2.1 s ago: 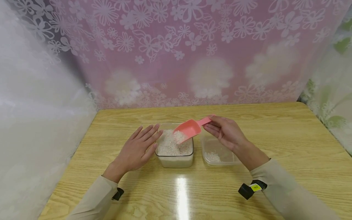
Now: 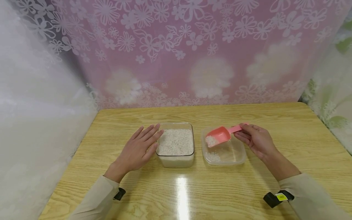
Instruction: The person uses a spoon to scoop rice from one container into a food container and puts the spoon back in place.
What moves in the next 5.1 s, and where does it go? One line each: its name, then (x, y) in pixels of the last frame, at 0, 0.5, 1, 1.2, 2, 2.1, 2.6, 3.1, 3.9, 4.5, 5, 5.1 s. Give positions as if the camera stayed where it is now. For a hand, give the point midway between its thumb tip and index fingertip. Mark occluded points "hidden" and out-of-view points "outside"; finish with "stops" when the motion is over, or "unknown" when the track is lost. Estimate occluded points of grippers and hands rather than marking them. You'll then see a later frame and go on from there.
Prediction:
pink plastic scoop: (222, 135) (220, 137) (219, 138) (221, 137) (224, 138) (224, 138) (225, 138) (226, 138) (234, 124) (220, 116) (197, 123) (194, 126)
right hand: (244, 126) (242, 127) (239, 126) (241, 126) (244, 126) (243, 127) (243, 125) (243, 125) (257, 112) (247, 104) (218, 108) (213, 110)

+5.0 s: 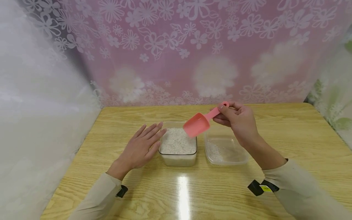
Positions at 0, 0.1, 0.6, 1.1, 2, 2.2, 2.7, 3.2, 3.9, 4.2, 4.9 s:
pink plastic scoop: (201, 123) (197, 126) (186, 133) (178, 140) (179, 140) (181, 138) (186, 132) (195, 128) (217, 124) (225, 127) (228, 133)
right hand: (223, 108) (218, 109) (204, 118) (193, 126) (199, 126) (200, 126) (207, 122) (217, 117) (241, 117) (249, 120) (251, 126)

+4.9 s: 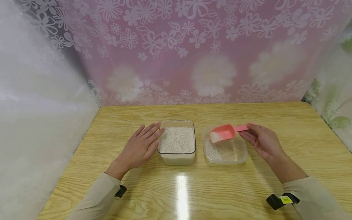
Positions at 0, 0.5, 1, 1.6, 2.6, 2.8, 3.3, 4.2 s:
pink plastic scoop: (227, 132) (225, 133) (225, 133) (228, 133) (234, 130) (235, 128) (228, 116) (194, 123)
right hand: (249, 125) (247, 126) (247, 126) (249, 124) (255, 119) (258, 117) (256, 106) (210, 109)

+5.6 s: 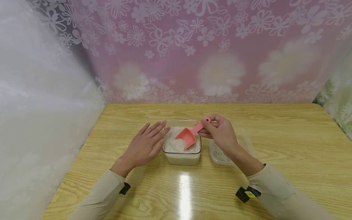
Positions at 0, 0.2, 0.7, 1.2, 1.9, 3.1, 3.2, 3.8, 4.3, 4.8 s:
pink plastic scoop: (190, 136) (190, 136) (189, 137) (191, 135) (195, 129) (213, 125) (217, 124) (236, 132) (242, 137) (244, 140)
right hand: (206, 122) (206, 123) (207, 123) (211, 121) (217, 118) (235, 115) (239, 115) (259, 124) (263, 128) (261, 127)

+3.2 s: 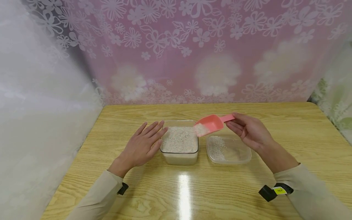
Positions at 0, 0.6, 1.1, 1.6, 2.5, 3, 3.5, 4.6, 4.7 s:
pink plastic scoop: (213, 123) (232, 131) (239, 136) (240, 138) (238, 140) (238, 141) (237, 140) (235, 135) (236, 135)
right hand: (235, 115) (254, 123) (258, 126) (257, 125) (252, 123) (249, 124) (247, 123) (249, 118) (249, 118)

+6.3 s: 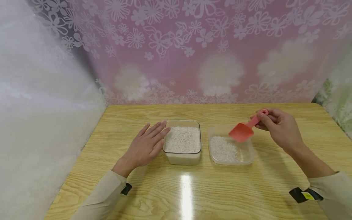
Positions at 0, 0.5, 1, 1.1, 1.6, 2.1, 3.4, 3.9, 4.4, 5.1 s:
pink plastic scoop: (245, 130) (245, 120) (224, 113) (217, 114) (201, 122) (194, 129) (182, 139) (184, 138) (185, 137) (189, 132)
right hand: (260, 115) (269, 107) (251, 101) (243, 101) (217, 104) (210, 111) (196, 123) (200, 123) (203, 122) (209, 119)

